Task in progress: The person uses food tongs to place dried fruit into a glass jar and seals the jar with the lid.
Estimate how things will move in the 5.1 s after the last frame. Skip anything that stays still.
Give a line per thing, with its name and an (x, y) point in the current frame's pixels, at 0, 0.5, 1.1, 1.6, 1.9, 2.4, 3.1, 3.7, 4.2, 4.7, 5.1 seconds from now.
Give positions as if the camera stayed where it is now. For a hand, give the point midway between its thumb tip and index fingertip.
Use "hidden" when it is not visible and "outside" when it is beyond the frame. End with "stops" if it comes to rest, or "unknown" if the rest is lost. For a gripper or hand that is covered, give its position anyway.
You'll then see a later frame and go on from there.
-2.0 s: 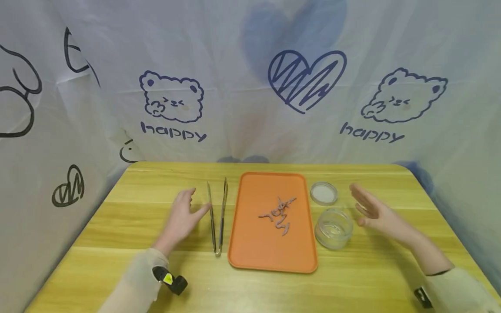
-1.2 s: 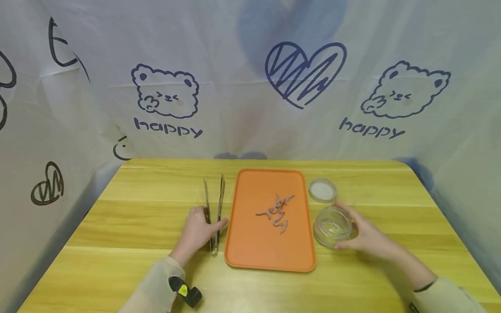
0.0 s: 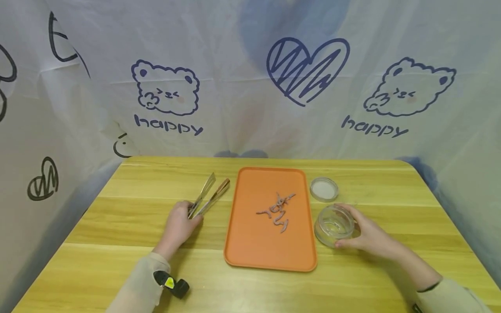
metal food tongs: (197, 209) (196, 196) (224, 209) (225, 210) (225, 210) (224, 210) (225, 204) (254, 194) (285, 198) (295, 206) (296, 207)
slightly bent dried fruit strip: (263, 212) (263, 212) hidden hidden hidden (268, 211) (272, 205) (305, 197) hidden hidden hidden
left hand: (199, 208) (199, 199) (224, 209) (225, 209) (225, 209) (223, 209) (225, 202) (251, 193) (278, 196) (288, 204) (289, 205)

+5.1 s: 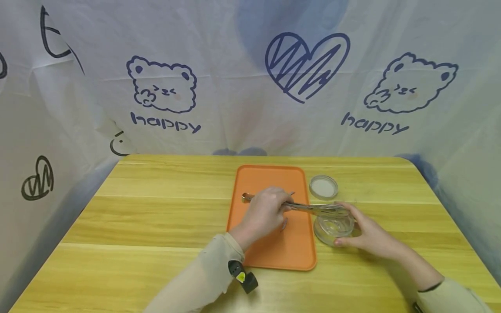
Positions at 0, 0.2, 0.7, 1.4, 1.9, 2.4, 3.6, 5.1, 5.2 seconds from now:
metal food tongs: (295, 206) (297, 206) (283, 197) (239, 191) (233, 208) (234, 216) (234, 215) (229, 206) (229, 204)
zigzag dried fruit strip: (277, 218) (277, 218) (277, 218) (277, 218) (277, 218) hidden (281, 215) (279, 208) (279, 205)
left hand: (288, 204) (289, 204) (276, 194) (237, 190) (231, 206) (231, 214) (231, 212) (227, 204) (227, 203)

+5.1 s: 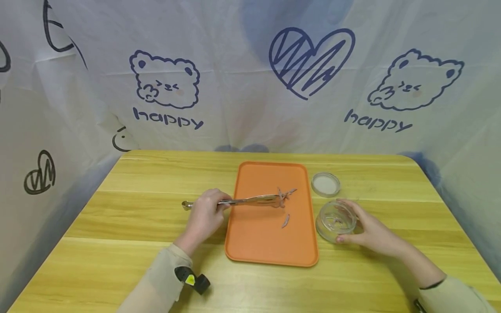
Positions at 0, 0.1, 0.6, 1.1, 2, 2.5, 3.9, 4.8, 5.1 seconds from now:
metal food tongs: (232, 203) (232, 201) (237, 193) (263, 192) (293, 202) (295, 205) (241, 218) (241, 223) (241, 222)
zigzag dried fruit strip: (282, 204) (282, 202) (291, 196) (319, 198) (346, 214) hidden hidden hidden hidden
left hand: (230, 201) (230, 199) (235, 192) (258, 190) (285, 199) (286, 202) (238, 215) (238, 220) (238, 219)

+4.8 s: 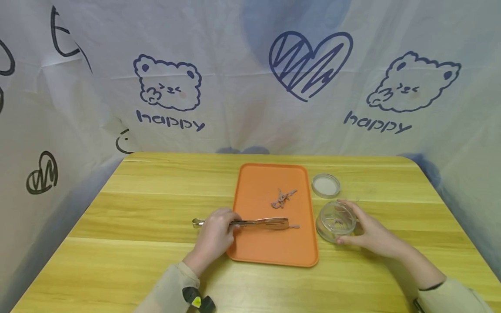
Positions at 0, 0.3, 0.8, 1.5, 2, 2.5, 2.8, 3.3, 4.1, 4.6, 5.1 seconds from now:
metal food tongs: (241, 223) (242, 222) (241, 216) (239, 205) (254, 196) (270, 194) (283, 197) (290, 204) (287, 201) (259, 194) (236, 198)
short dried fruit strip: (293, 227) (293, 229) (292, 223) (294, 208) (311, 201) (328, 202) hidden hidden hidden hidden hidden
left hand: (238, 220) (239, 220) (238, 214) (238, 202) (251, 194) (265, 192) (277, 195) (284, 201) (280, 199) (256, 192) (235, 196)

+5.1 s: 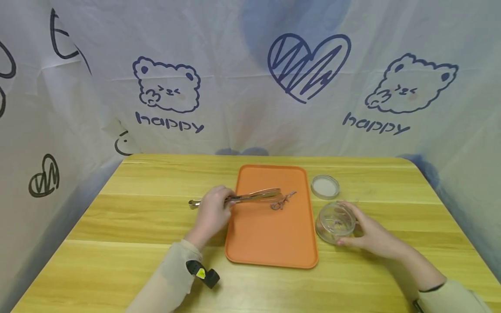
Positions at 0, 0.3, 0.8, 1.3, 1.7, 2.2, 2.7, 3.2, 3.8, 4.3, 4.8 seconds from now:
metal food tongs: (236, 199) (234, 203) (235, 204) (235, 203) (235, 201) (233, 197) (235, 193) (251, 189) (283, 193) (296, 200) (295, 200)
thin curved dried fruit strip: hidden hidden hidden (278, 207) (280, 203) (279, 198) (283, 194) (299, 196) (332, 206) (344, 215) hidden
left hand: (234, 198) (232, 201) (232, 201) (233, 202) (233, 199) (231, 195) (234, 191) (249, 187) (276, 193) (289, 197) (288, 198)

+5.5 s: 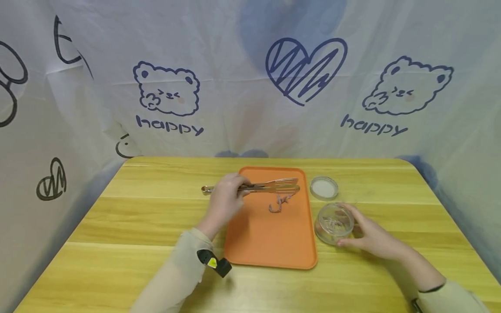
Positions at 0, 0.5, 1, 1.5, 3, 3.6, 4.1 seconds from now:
metal food tongs: (251, 188) (232, 199) (233, 202) (231, 203) (227, 201) (237, 198) (236, 196)
left hand: (249, 187) (230, 198) (230, 201) (229, 202) (226, 199) (234, 197) (234, 196)

